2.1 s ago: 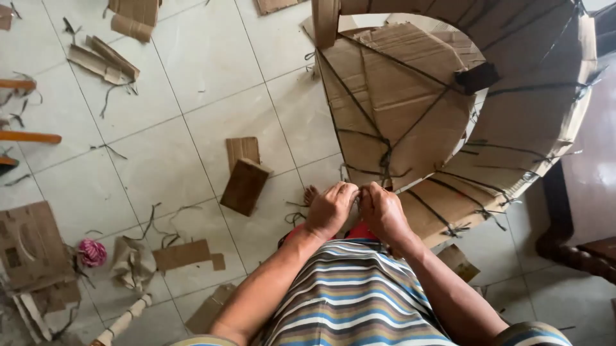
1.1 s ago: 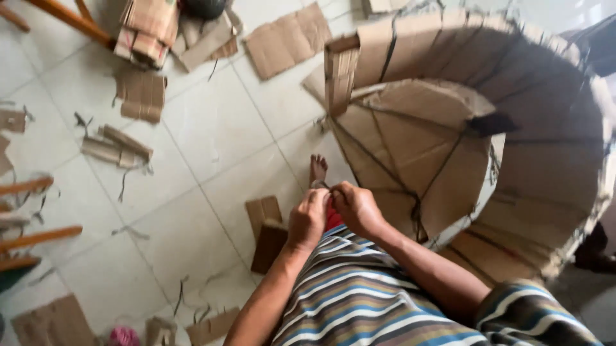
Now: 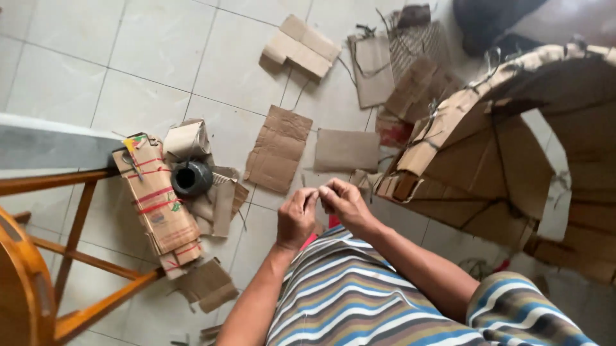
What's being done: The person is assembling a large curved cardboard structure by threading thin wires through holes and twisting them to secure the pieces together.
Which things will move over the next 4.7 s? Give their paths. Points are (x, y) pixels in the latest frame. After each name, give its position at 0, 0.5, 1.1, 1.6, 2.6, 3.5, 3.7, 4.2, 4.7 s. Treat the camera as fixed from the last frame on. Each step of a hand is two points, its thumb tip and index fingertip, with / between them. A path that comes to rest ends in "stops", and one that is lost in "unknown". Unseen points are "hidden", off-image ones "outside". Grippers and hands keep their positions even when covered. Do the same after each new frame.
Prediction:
dark twine strands bunch: (314, 189) (291, 141) (271, 83) (260, 95) (252, 115) (303, 7) outside (328, 29) (384, 33)
thin grey twine piece: (287, 85) (287, 85) (287, 85) (287, 85) (299, 89) (329, 51) (345, 44) (351, 54) hidden
left hand: (316, 193)/(316, 195) (285, 135)/(290, 139) (270, 102)/(272, 101) (249, 106)/(249, 111) (227, 132)/(226, 131) (298, 14)/(302, 22) outside/(298, 2) (346, 16)/(349, 16) (390, 37)/(387, 43)
right hand: (321, 188)/(321, 199) (301, 133)/(297, 143) (335, 84)/(332, 88) (319, 111)/(318, 112) (297, 97)/(297, 98) (382, 54)/(386, 51) (430, 59)/(436, 55) (434, 46)/(439, 42) (405, 50)/(400, 49)

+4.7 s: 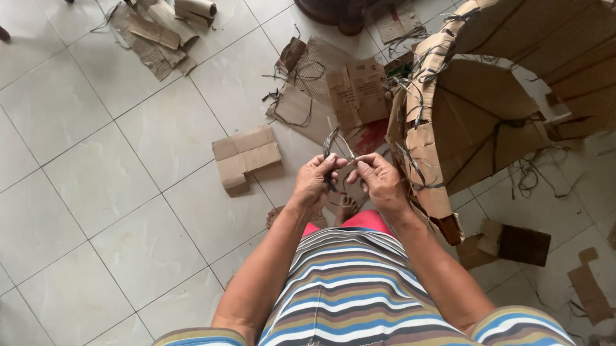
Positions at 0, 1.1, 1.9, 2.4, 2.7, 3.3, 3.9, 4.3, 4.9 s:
dark twine strands bunch: (328, 159) (245, 168) (268, 184) (285, 186) (242, 182) (222, 193) (245, 206) (232, 189) (250, 193)
long dark twine piece: (295, 124) (295, 124) (295, 124) (295, 124) (295, 124) (295, 124) (295, 124) (301, 126) (288, 134)
left hand: (334, 155)/(334, 157) (250, 174)/(261, 171) (281, 165)/(286, 169) (294, 171)/(297, 177) (250, 170)/(253, 174) (227, 191)/(242, 199) (251, 202)/(255, 212) (238, 194)/(245, 199) (255, 197)/(258, 210)
right hand: (358, 161)/(353, 161) (290, 178)/(285, 177) (290, 193)/(286, 192) (298, 191)/(294, 189) (290, 189)/(286, 186) (309, 138)/(306, 134) (306, 135)/(309, 138) (306, 138)/(306, 134) (295, 146)/(297, 144)

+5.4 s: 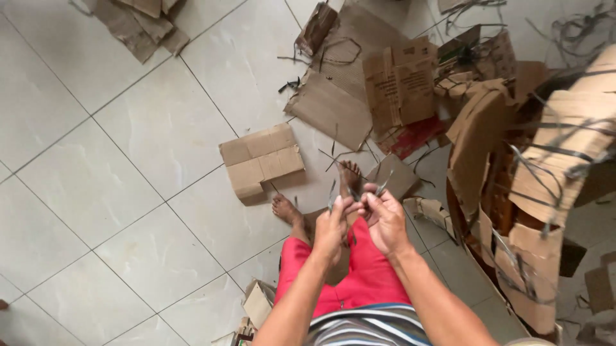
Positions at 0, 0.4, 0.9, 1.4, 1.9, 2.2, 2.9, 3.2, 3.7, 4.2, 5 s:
dark twine strands bunch: (332, 200) (309, 202) (255, 195) (302, 228) (300, 229) (297, 249) (306, 232) (303, 235) (301, 232) (311, 230) (278, 233)
long dark twine piece: (366, 195) (362, 233) (379, 229) (340, 251) hidden hidden hidden hidden hidden hidden hidden
left hand: (339, 197)/(352, 199) (326, 195)/(339, 197) (274, 181)/(285, 180) (323, 219)/(332, 216) (317, 229)/(321, 230) (319, 236)/(321, 236) (335, 238)/(335, 240) (316, 222)/(324, 222) (309, 208)/(318, 210) (318, 219)/(324, 224) (280, 248)/(281, 251)
right hand: (370, 196)/(367, 186) (394, 226)/(378, 232) (495, 199)/(475, 196) (350, 208)/(336, 204) (326, 216)/(317, 222) (294, 254)/(290, 274) (331, 227)/(321, 237) (318, 246)/(324, 269) (314, 253)/(322, 273) (333, 211)/(329, 218) (349, 194)/(349, 192)

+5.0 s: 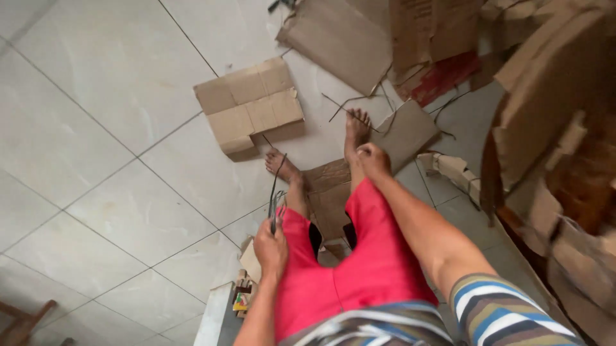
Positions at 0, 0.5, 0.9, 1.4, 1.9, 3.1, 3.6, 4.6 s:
dark twine strands bunch: (275, 204) (255, 207) (263, 203) (292, 212) (298, 323) (326, 287) (311, 287) (310, 257)
short dark twine piece: (354, 99) (351, 102) (339, 123) (340, 258) hidden hidden hidden hidden
left hand: (279, 222)/(279, 225) (254, 224)/(258, 227) (269, 204)/(278, 206) (298, 202)/(316, 200) (309, 334)/(343, 324) (323, 240)/(341, 223) (303, 233)/(325, 219) (339, 230)/(352, 225)
right hand: (359, 152)/(358, 148) (349, 118)/(352, 115) (341, 134)/(342, 142) (355, 219)/(343, 217) (354, 331)/(343, 318) (336, 341)/(332, 320) (334, 345)/(316, 318) (348, 330)/(345, 316)

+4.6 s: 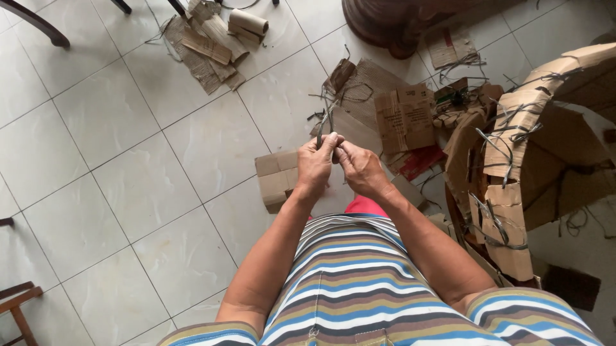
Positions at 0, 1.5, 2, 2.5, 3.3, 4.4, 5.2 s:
dark twine strands bunch: (325, 135) (280, 144) (317, 134) (335, 131) (323, 130) (321, 133) (318, 145)
left hand: (336, 134)/(341, 138) (186, 145)/(190, 147) (277, 124)/(287, 133) (337, 136)/(342, 147) (323, 124)/(326, 137) (284, 119)/(296, 125) (279, 127)/(284, 125)
right hand: (336, 146)/(337, 159) (431, 122)/(428, 136) (399, 126)/(395, 140) (350, 121)/(351, 140) (352, 148)/(343, 139) (407, 128)/(401, 141) (389, 143)/(389, 139)

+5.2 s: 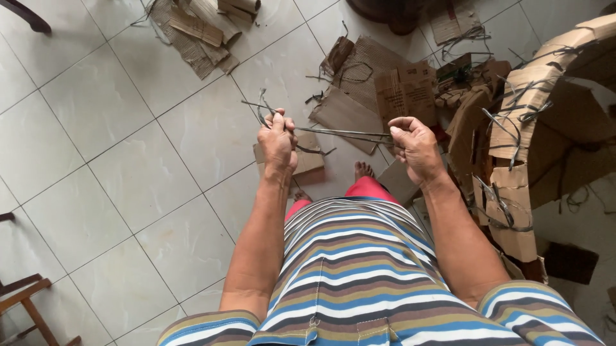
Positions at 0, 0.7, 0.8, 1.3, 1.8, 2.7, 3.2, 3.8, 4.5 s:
dark twine strands bunch: (318, 132) (317, 123) (316, 121) (323, 135) (378, 132) (337, 121) (337, 121) (342, 162) (354, 151)
left hand: (276, 113)/(282, 111) (319, 119)/(305, 100) (323, 118)/(309, 96) (322, 122)/(307, 102) (297, 115)/(316, 129) (337, 120)/(348, 123) (334, 117)/(346, 127) (357, 142)/(351, 156) (360, 136)/(358, 144)
right hand: (392, 128)/(391, 123) (328, 135)/(329, 116) (325, 140)/(326, 142) (337, 136)/(333, 154) (390, 110)/(379, 120) (338, 126)/(327, 138) (332, 137)/(323, 150) (340, 149)/(334, 119) (368, 131)/(366, 147)

